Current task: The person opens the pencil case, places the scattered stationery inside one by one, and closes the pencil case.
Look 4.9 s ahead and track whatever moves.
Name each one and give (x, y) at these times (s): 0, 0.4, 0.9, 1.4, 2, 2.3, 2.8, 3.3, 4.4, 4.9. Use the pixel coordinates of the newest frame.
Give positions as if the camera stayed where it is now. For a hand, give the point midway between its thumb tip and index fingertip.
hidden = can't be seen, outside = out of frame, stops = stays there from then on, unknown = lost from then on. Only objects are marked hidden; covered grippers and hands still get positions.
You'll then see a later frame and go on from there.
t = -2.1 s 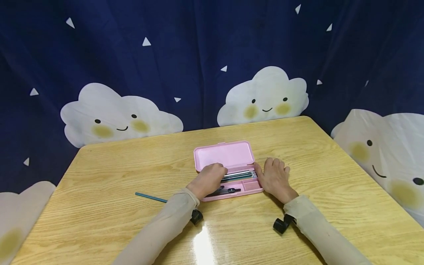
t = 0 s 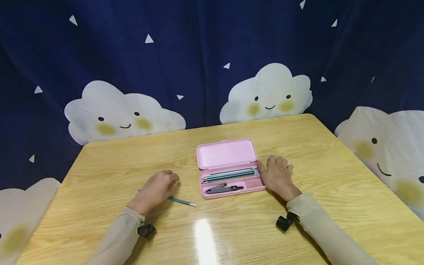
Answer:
teal pencil: (170, 199) (169, 198) (167, 202) (168, 199) (173, 188) (186, 181) (202, 175) (215, 171) (228, 170) (228, 171)
left hand: (178, 183) (167, 196) (158, 201) (156, 199) (161, 190) (171, 184) (190, 177) (203, 174) (221, 172) (218, 171)

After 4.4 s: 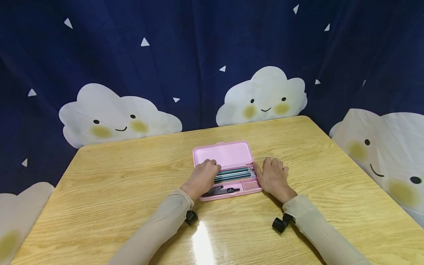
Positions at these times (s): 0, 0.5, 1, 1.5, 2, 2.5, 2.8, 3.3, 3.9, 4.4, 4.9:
left hand: (217, 174) (214, 173) (204, 170) (186, 172) (186, 171) (192, 165) (195, 160) (197, 159) (195, 156) (196, 156) (196, 160)
right hand: (261, 167) (261, 167) (261, 167) (262, 167) (261, 166) (259, 163) (257, 157) (251, 152) (250, 149) (255, 143) (250, 144)

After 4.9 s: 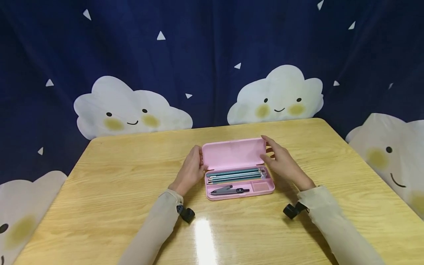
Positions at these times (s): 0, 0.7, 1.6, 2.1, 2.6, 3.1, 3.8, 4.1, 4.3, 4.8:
pink pencil case: (237, 169) (237, 169) (238, 174) (240, 177) (240, 181) (240, 181) (240, 182) (240, 182) (240, 182) hidden
left hand: (207, 158) (209, 155) (222, 156) (227, 161) (229, 169) (232, 181) stops
right hand: (263, 145) (260, 144) (256, 150) (257, 153) (252, 160) (247, 175) stops

